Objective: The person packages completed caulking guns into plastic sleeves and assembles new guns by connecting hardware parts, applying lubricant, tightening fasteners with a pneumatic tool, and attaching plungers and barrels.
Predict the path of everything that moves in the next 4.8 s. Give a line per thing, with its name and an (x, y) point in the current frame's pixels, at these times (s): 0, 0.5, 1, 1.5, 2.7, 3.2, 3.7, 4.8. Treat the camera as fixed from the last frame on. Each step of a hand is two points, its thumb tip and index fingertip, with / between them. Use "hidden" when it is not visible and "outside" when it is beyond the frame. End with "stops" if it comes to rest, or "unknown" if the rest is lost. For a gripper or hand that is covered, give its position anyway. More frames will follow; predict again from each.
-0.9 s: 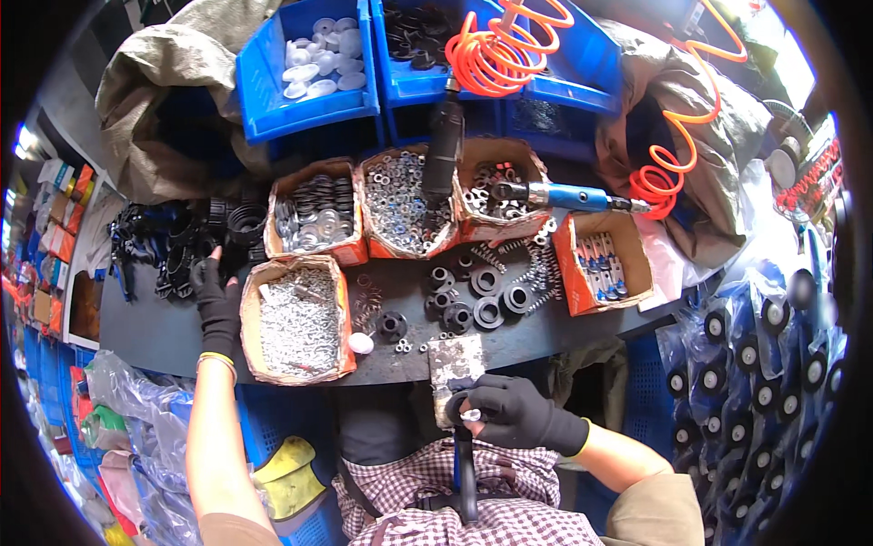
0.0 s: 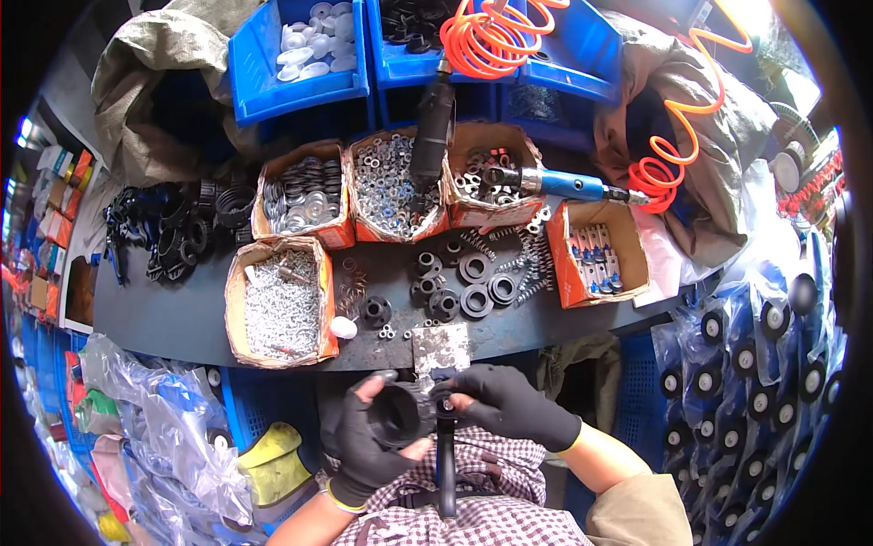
black ribbed barrel cap: (401, 414) (448, 400) stops
black threaded flanged bushing: (443, 304) (450, 323) (358, 390) (390, 370) (422, 368) (413, 361) (423, 365) (408, 404)
small white squeeze bottle: (342, 328) (342, 328) (346, 328) (435, 361) (481, 387) (484, 384) (484, 382) (384, 311)
left hand: (428, 442)/(383, 382) (467, 426)/(422, 363) (384, 408)/(345, 372) (418, 396)/(374, 365) (450, 392)/(400, 366) (428, 379)/(409, 356) (386, 363)/(450, 366) (402, 419)/(409, 395)
right hand: (457, 410)/(450, 396) (451, 339)/(457, 312) (357, 340)/(354, 311) (448, 380)/(445, 342) (468, 402)/(487, 377) (465, 401)/(490, 372) (473, 396)/(494, 372) (397, 337)/(381, 296)

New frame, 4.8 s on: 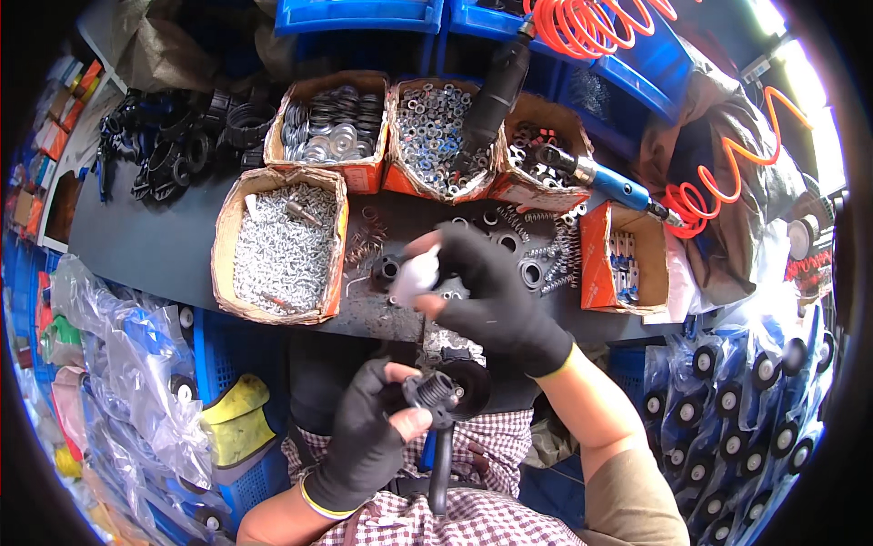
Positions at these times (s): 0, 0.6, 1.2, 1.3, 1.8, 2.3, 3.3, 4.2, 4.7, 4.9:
black threaded flanged bushing: (434, 393) (448, 394) (459, 394) (453, 394) (457, 396) hidden hidden hidden (463, 393) (466, 389)
small white squeeze bottle: (416, 276) (353, 286) stops
blue pneumatic ratchet wrench: (607, 179) (607, 179) (636, 164) (650, 163) (556, 439) (548, 421) (550, 420) (500, 462) (622, 232) (622, 197)
left hand: (419, 408)/(422, 377) (464, 419)/(473, 384) (463, 412)/(468, 377) (460, 408)/(463, 374) (468, 421)/(465, 376) (480, 422)/(461, 366) (492, 431)/(453, 361) (496, 422)/(449, 371) (485, 418)/(457, 360) (471, 421)/(478, 354)
right hand: (423, 308)/(412, 257) (494, 206)/(490, 160) (604, 166)/(586, 132) (623, 190)/(605, 149) (537, 476)/(543, 438) (521, 446)/(529, 402) (530, 444)/(527, 409) (456, 486)/(473, 459) (608, 264)/(610, 227) (581, 194)/(603, 174)

